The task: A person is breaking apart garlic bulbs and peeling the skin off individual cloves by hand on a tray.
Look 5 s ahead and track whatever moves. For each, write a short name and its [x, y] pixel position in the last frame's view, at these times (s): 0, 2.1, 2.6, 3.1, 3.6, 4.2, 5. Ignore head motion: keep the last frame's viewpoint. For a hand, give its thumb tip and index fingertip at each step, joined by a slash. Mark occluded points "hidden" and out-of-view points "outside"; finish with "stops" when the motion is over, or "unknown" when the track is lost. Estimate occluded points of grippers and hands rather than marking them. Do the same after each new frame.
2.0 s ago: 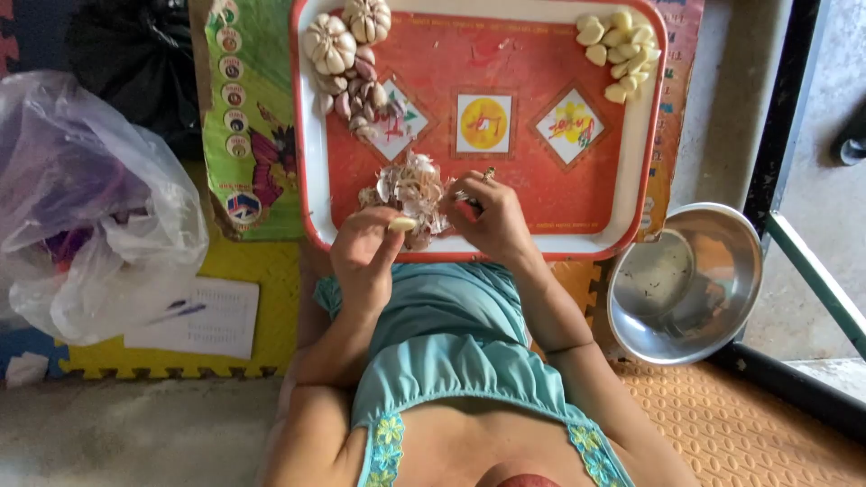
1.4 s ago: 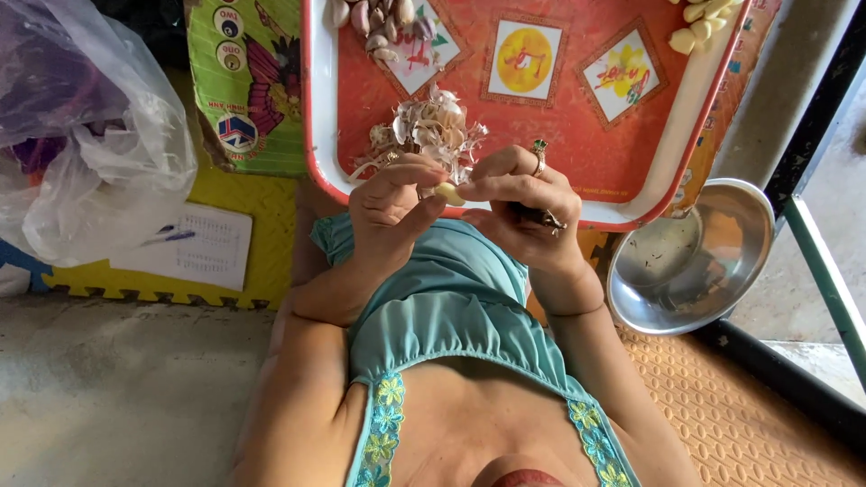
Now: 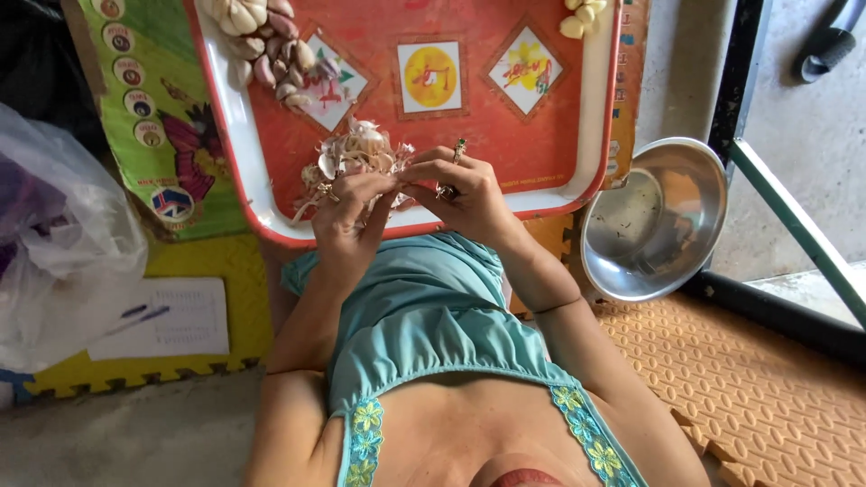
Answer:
small black knife: [445, 193] [512, 100] [516, 128] stops
garlic bulb: hidden hidden [390, 167] [391, 184] [394, 189] stops
right hand: [405, 185]/[402, 177] [514, 121]/[524, 86] [419, 177]/[418, 125] [426, 180]/[417, 149] [421, 193]/[404, 155] [414, 196]/[391, 163] [410, 201]/[390, 152]

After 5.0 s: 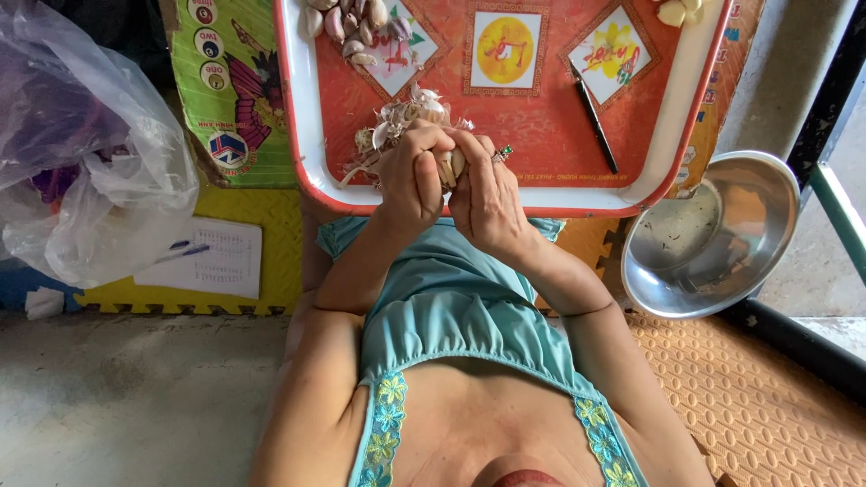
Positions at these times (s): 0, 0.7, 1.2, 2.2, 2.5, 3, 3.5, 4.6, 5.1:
garlic bulb: [449, 164] [432, 151] [457, 142] [449, 130] [452, 131] [456, 117] [450, 113] [467, 154] [467, 153]
left hand: [426, 153]/[456, 142] [395, 106]/[441, 121] [499, 140]/[506, 99] [496, 131]/[497, 106] [496, 134]/[498, 113] [487, 101]/[485, 75] [498, 101]/[482, 69] [479, 188]/[465, 124] [471, 180]/[461, 119]
right hand: [461, 175]/[449, 119] [486, 145]/[476, 111] [503, 137]/[515, 100] [535, 120]/[535, 79] [503, 141]/[512, 102] [514, 125]/[518, 97] [513, 135]/[511, 97] [487, 173]/[486, 142] [540, 130]/[524, 111]

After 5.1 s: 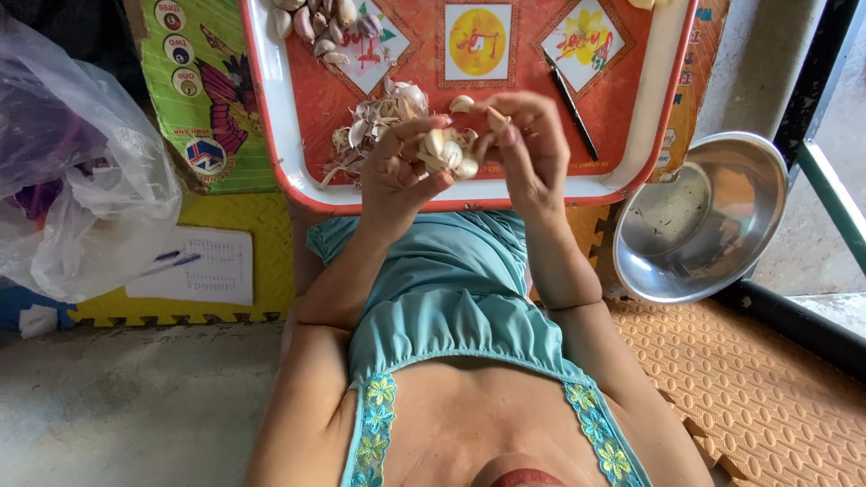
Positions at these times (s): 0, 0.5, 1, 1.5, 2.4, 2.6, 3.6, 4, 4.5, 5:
garlic bulb: [444, 152] [442, 148] [422, 133] [443, 157] [460, 163] [457, 164] [464, 174] [449, 141] [459, 143] [464, 151]
left hand: [450, 179]/[435, 118] [458, 179]/[436, 121] [433, 160]/[406, 103] [455, 181]/[435, 132] [465, 184]/[459, 126] [465, 186]/[455, 130] [480, 191]/[462, 138] [457, 162]/[467, 129] [483, 143]/[494, 127] [485, 139]/[498, 131]
right hand: [513, 125]/[497, 106] [468, 163]/[464, 138] [501, 110]/[507, 88] [468, 178]/[475, 129] [466, 190]/[474, 139] [465, 184]/[463, 144] [498, 165]/[475, 132] [511, 139]/[495, 121] [512, 141]/[499, 125] [511, 152]/[506, 139]

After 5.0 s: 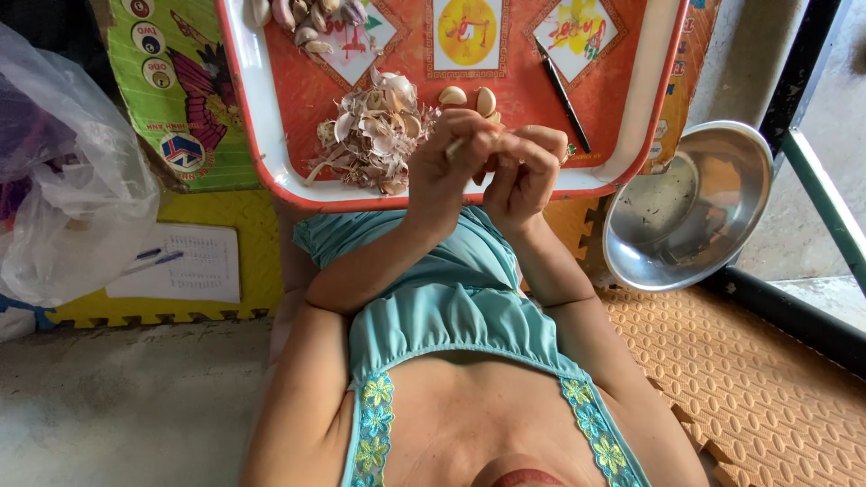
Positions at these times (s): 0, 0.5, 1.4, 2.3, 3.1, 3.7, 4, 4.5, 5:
garlic bulb: [457, 149] hidden hidden [462, 132] [463, 128] [449, 142] [454, 143] [426, 134] [455, 163]
left hand: [479, 136]/[493, 128] [468, 85]/[470, 84] [471, 145]/[470, 133] [450, 146]/[469, 99] [459, 153]/[454, 107] [459, 151]/[450, 105] [456, 146]/[449, 114] [417, 142]/[416, 111] [461, 182]/[447, 133]
right hand: [506, 150]/[501, 136] [536, 120]/[536, 108] [521, 125]/[517, 116] [474, 175]/[491, 113] [476, 153]/[464, 121] [458, 156]/[446, 117] [487, 145]/[469, 126] [500, 104]/[498, 84] [477, 185]/[466, 158]

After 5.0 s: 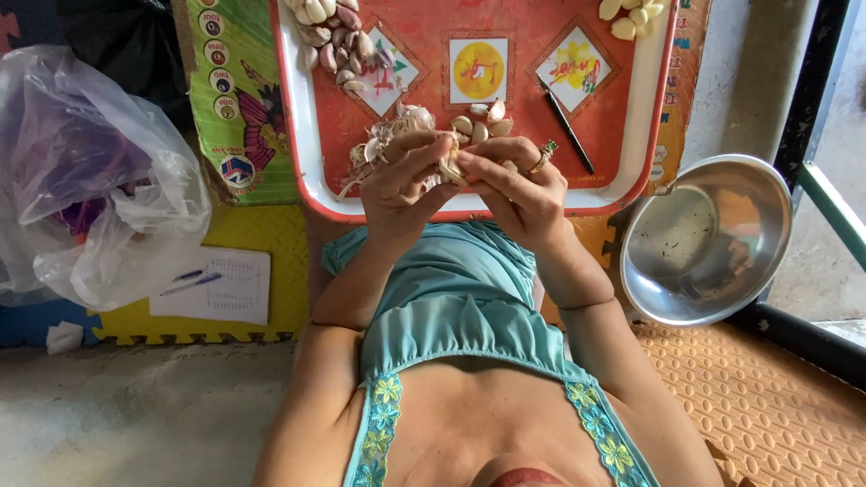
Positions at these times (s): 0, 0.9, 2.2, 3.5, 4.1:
garlic bulb: [452, 165] [467, 177] [473, 133] [475, 146] [473, 152]
dry garlic stem: hidden hidden [475, 131] [471, 146] [463, 152]
left hand: [459, 184]/[446, 142] [473, 188]/[479, 156] [472, 143]/[469, 120] [462, 145]/[474, 130] [449, 143]/[466, 136]
right hand: [470, 182]/[459, 157] [479, 181]/[473, 161] [483, 137]/[477, 100] [486, 150]/[471, 122] [486, 162]/[479, 132]

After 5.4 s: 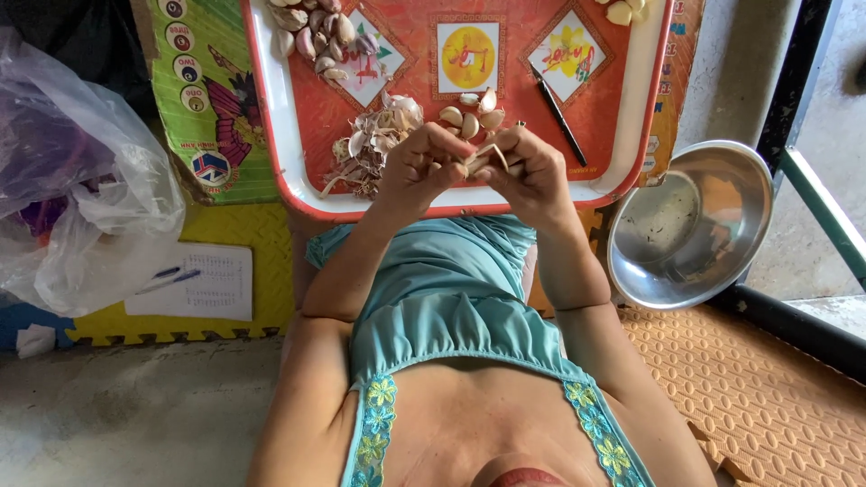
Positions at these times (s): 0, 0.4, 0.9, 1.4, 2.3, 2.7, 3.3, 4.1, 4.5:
small black knife: [559, 118] [559, 118] [559, 118] [559, 118] [559, 118] [550, 107] [555, 100] [505, 154] [507, 163]
left hand: [463, 165]/[468, 147] [448, 149]/[451, 140] [476, 184]/[479, 190] [343, 122]/[345, 118] [378, 159]/[369, 118] [349, 114]/[348, 66] [424, 92]/[436, 77] [444, 160]/[449, 146] [439, 170]/[437, 153]
right hand: [474, 168]/[476, 150] [488, 160]/[488, 149] [474, 147]/[453, 154] [503, 118]/[502, 116] [558, 138]/[565, 102] [563, 128]/[566, 104] [558, 111]/[563, 100] [511, 161]/[496, 121] [518, 172]/[494, 132]

